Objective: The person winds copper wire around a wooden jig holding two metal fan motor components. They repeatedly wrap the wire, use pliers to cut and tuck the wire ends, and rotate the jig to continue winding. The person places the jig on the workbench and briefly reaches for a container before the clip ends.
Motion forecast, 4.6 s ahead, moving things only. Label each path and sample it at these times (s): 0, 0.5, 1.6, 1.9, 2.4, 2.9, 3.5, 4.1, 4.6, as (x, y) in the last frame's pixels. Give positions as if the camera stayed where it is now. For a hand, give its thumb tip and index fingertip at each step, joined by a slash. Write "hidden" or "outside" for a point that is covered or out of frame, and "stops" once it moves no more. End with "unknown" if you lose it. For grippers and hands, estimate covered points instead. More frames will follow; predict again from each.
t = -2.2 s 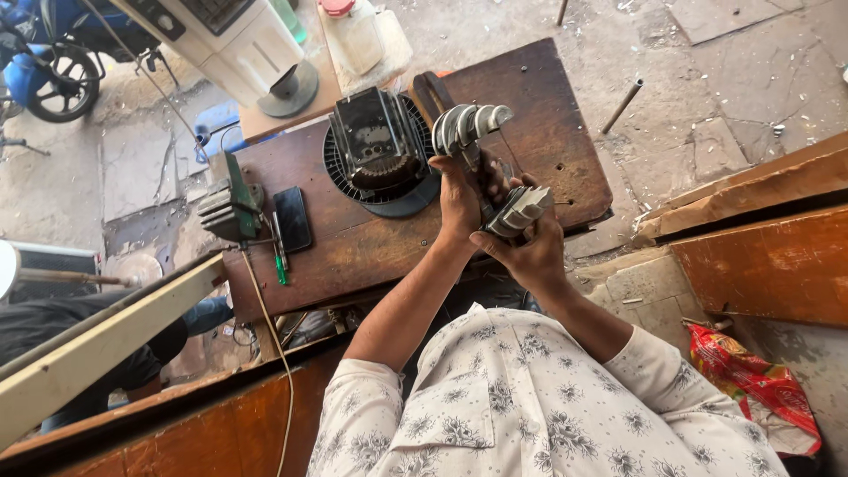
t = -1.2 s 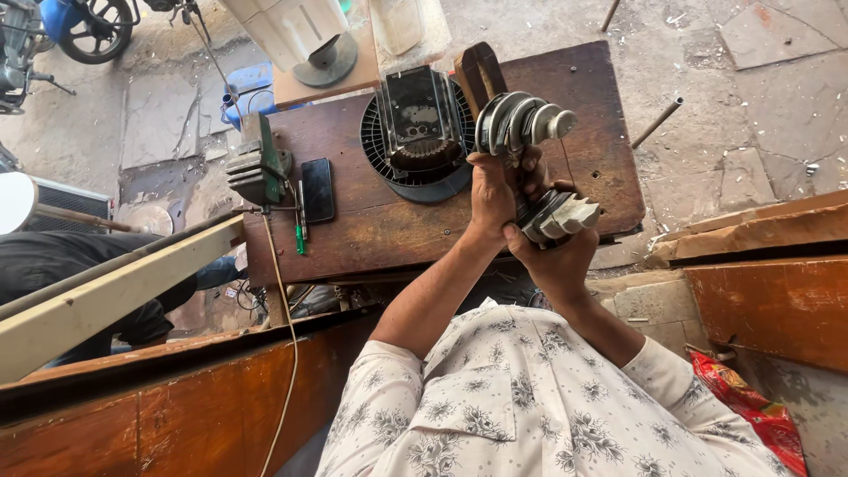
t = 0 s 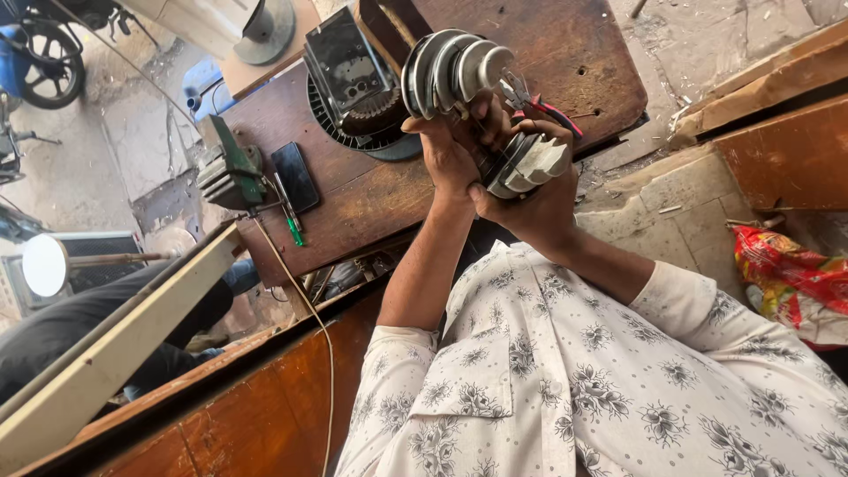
wooden winding jig with stepped metal formers: (466, 103) (467, 110) (476, 56) (490, 53) (504, 70) (466, 88) (435, 199) (514, 166) (508, 161)
red-handled pliers: (533, 106) (533, 106) (533, 106) (533, 106) (533, 106) (533, 106) (541, 107) (544, 82) (482, 109)
left hand: (395, 126)/(483, 101) (410, 135)/(478, 113) (410, 96)/(489, 49) (514, 178)/(496, 118) (523, 193)/(498, 132) (461, 210)/(471, 149) (410, 292)/(470, 216) (491, 279)/(494, 210) (512, 277)/(491, 229)
right hand: (473, 183)/(528, 121) (471, 203)/(535, 130) (510, 185)/(506, 167) (512, 173)/(514, 152) (518, 186)/(525, 159) (527, 177)/(532, 133) (557, 147)/(558, 139) (537, 201)/(528, 178) (514, 198)/(508, 190)

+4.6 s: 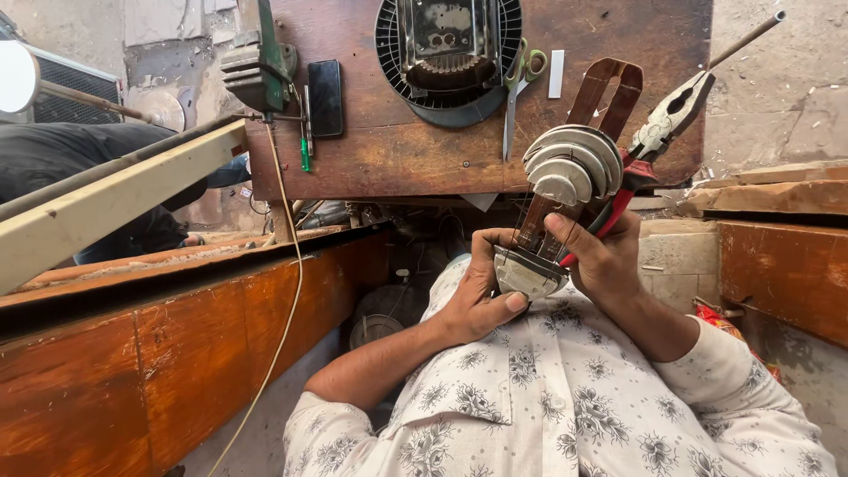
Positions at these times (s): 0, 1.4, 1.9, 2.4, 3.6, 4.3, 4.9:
wooden winding jig with stepped metal formers: (566, 183) (582, 174) (490, 124) (474, 123) (570, 226) (622, 212) (634, 215)
red-handled pliers: (644, 156) (683, 154) (623, 217) (604, 216) hidden (575, 255) (592, 257)
left hand: (524, 298)/(517, 240) (511, 280)/(520, 220) (369, 217)/(454, 156) (354, 196)/(431, 163) (396, 246)/(479, 178) (451, 237)/(532, 168) (517, 269)/(534, 173)
right hand: (555, 222)/(551, 210) (564, 217)/(564, 209) (617, 237)/(613, 212) (594, 230)/(590, 180) (586, 267)/(577, 219) (581, 278)/(555, 248) (601, 276)/(575, 266)

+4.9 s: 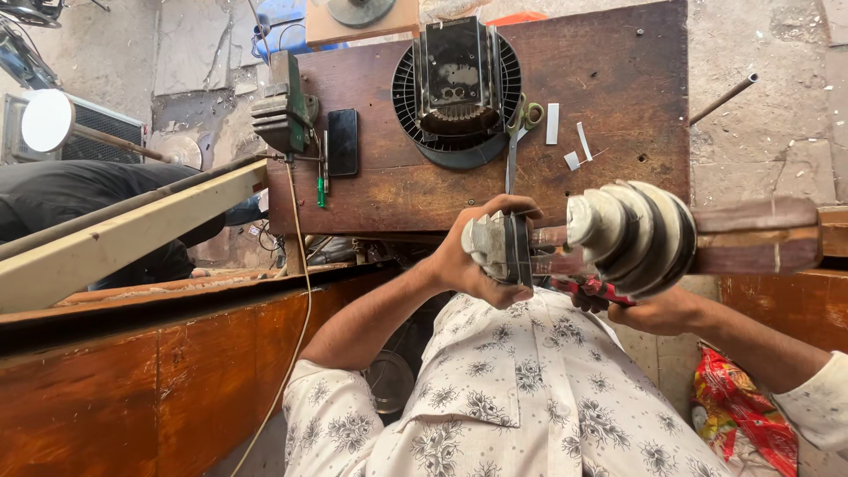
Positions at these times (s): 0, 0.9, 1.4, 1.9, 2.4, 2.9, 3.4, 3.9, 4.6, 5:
wooden winding jig with stepped metal formers: (629, 244) (499, 133) (516, 134) (561, 183) (598, 225) (606, 169) (556, 168) (566, 179) (536, 153) (548, 140)
red-handled pliers: (594, 289) (646, 230) (633, 239) (608, 258) (576, 247) (555, 240) (601, 193) (613, 185) stops
left hand: (524, 294)/(538, 207) (467, 217)/(497, 168) (477, 227)/(495, 174) (514, 257)/(511, 182) (496, 274)/(517, 190) (528, 248)/(518, 171) (534, 231)/(492, 179) (541, 239)/(496, 187) (531, 260)/(522, 208) (541, 246)/(518, 191)
right hand: (603, 309)/(578, 300) (589, 261)/(571, 216) (592, 254)/(588, 222) (589, 257)/(597, 218) (595, 298)/(606, 299) (600, 272)/(570, 241) (603, 207)/(629, 185) (558, 170)/(603, 139) (518, 261)/(551, 201) (501, 242)/(548, 215)

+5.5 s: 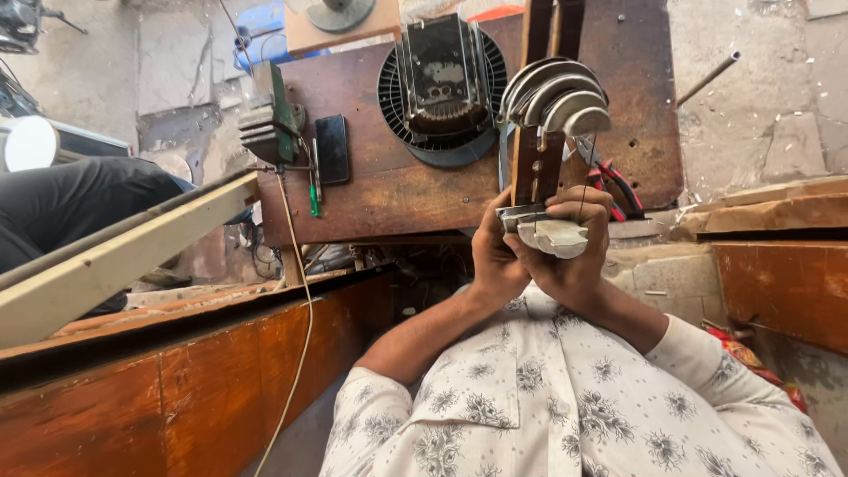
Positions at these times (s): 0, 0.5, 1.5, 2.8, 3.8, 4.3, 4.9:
wooden winding jig with stepped metal formers: (549, 122) (526, 132) (541, 166) (475, 209) (489, 226) (483, 220) (482, 225)
red-handled pliers: (607, 179) (607, 179) (607, 179) (597, 199) (605, 192) (597, 225) (598, 234)
left hand: (546, 235)/(518, 181) (537, 249)/(508, 186) (532, 250)/(505, 204) (415, 254)/(416, 228) (436, 279)/(448, 239) (412, 250)/(421, 225) (411, 253)/(424, 230)
right hand: (505, 233)/(556, 201) (507, 248)/(527, 206) (595, 190)/(592, 148) (637, 237)/(608, 211) (624, 196)/(631, 180) (649, 248)/(596, 231) (650, 253)/(610, 239)

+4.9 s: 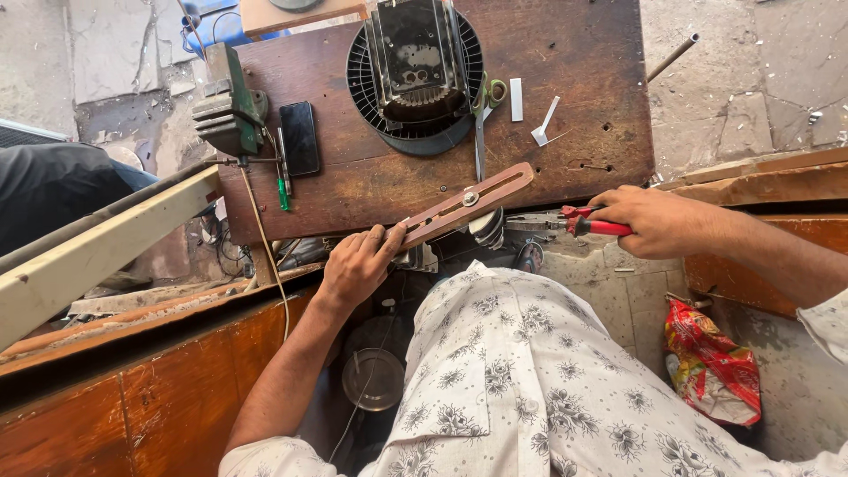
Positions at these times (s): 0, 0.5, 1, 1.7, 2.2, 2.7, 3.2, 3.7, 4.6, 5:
wooden winding jig with stepped metal formers: (461, 215) (460, 250) (429, 201) (452, 211) (463, 208) (478, 226) (470, 205) (460, 198) (379, 232) (324, 236)
red-handled pliers: (576, 220) (584, 194) (582, 151) (577, 156) stops
left hand: (389, 246)/(402, 222) (417, 294)/(433, 263) (421, 263)/(413, 231) (414, 273)/(415, 234) (431, 273)/(428, 233) (444, 274)/(446, 238) (470, 264)/(464, 243) (472, 257)/(463, 239) (398, 282)/(384, 265) (359, 293)/(349, 280)
right hand: (627, 236)/(587, 223) (591, 190)/(586, 176) (582, 169)/(585, 154) (506, 207)/(501, 197) (490, 257)/(503, 242) (534, 229)/(529, 218) (502, 190)/(510, 184) (480, 253)/(476, 220) (427, 244)/(417, 243) (415, 150)/(417, 138)

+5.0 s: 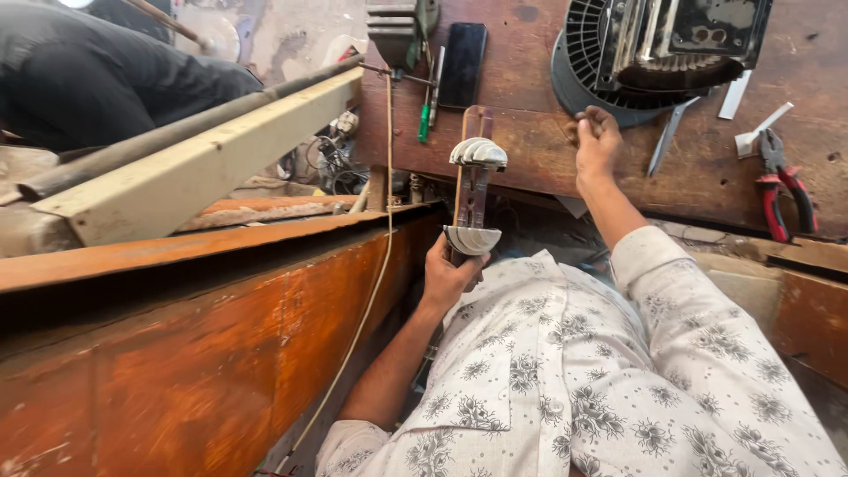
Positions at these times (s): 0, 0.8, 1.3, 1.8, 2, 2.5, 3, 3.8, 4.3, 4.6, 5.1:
wooden winding jig with stepped metal formers: (473, 188) (636, 200) (646, 226) (686, 257) (662, 236) (619, 169) (608, 145) (585, 135) (555, 118) (558, 124) (558, 124)
red-handled pliers: (780, 180) (780, 180) (780, 180) (780, 180) (780, 180) (780, 180) (780, 180) (780, 180) (780, 180) (773, 179) (739, 125)
left hand: (486, 258)/(477, 241) (574, 271)/(583, 245) (605, 299)/(602, 271) (647, 329)/(636, 301) (618, 300)/(608, 276) (542, 198)/(567, 168) (517, 211)/(519, 177) (490, 289)/(459, 271) (481, 291)/(457, 275) (497, 283)/(477, 269) (552, 294)/(529, 288)
right hand: (582, 120)/(590, 106) (640, 182)/(690, 161) (695, 250)/(749, 181) (706, 241)/(728, 214) (683, 227)/(717, 191) (679, 274)/(688, 263) (656, 294)/(662, 288) (604, 138)/(602, 132) (572, 164)/(576, 145) (741, 201)/(782, 179) (721, 134)/(744, 126)

